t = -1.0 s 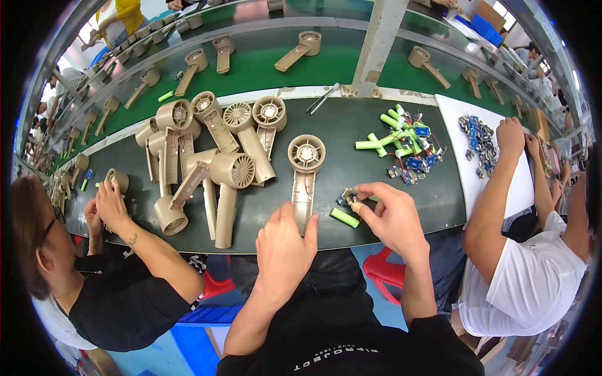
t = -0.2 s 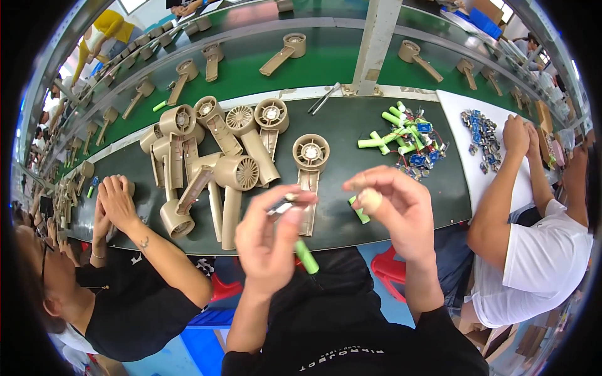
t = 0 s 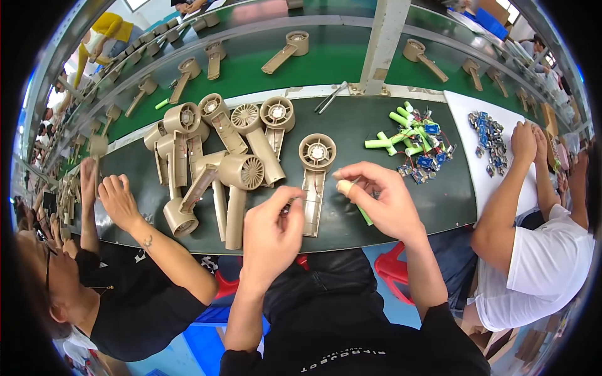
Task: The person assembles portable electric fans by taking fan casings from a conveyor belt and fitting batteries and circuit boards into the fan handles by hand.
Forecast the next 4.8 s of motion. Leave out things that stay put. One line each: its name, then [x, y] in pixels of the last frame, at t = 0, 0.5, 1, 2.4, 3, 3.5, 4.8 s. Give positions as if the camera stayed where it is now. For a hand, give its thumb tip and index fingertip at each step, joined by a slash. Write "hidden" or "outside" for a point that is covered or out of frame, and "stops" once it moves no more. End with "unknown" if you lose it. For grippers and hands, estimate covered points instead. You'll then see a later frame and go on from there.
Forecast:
beige fan casing: [315, 174] [315, 169] [320, 171] [316, 176] [180, 47] [167, 84] [167, 84]
beige fan casing: [214, 58] [214, 58] [214, 58] [214, 58] [183, 74] [177, 77] [327, 173]
green battery with wired circuit board: [286, 210] [294, 200] [301, 192] [311, 188] [190, 81] [197, 103] [197, 103]
green battery with wired circuit board: [367, 212] hidden hidden hidden hidden hidden [354, 227]
left hand: [299, 201]/[300, 196] [301, 198]/[304, 189] [300, 197]/[300, 173] [312, 202]/[301, 172] [192, 66]/[182, 57] [174, 97]/[168, 100] [354, 237]/[351, 192]
right hand: [343, 188]/[338, 179] [319, 191]/[311, 181] [319, 192]/[321, 185] [324, 180]/[320, 165] [342, 177]/[342, 152] [348, 183]/[347, 161] [366, 225]/[370, 211]

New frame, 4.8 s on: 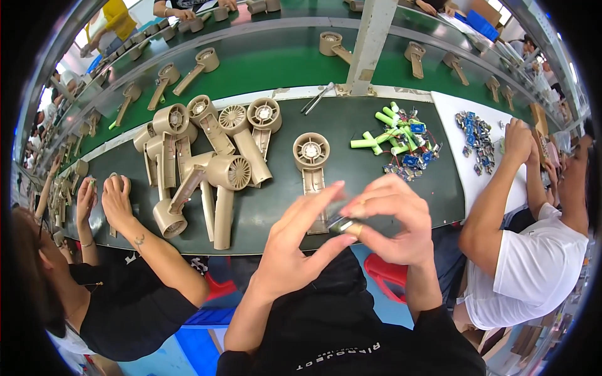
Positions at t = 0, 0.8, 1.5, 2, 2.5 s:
green battery with wired circuit board: [340, 226] [313, 206] [295, 192] [302, 187] [303, 186]
left hand: [340, 235]/[337, 191] [297, 198]/[299, 190] [296, 194]/[295, 177] [294, 196]/[297, 174] [297, 195]/[301, 174]
right hand: [352, 224]/[355, 209] [316, 190]/[307, 181] [313, 186]/[312, 181] stops

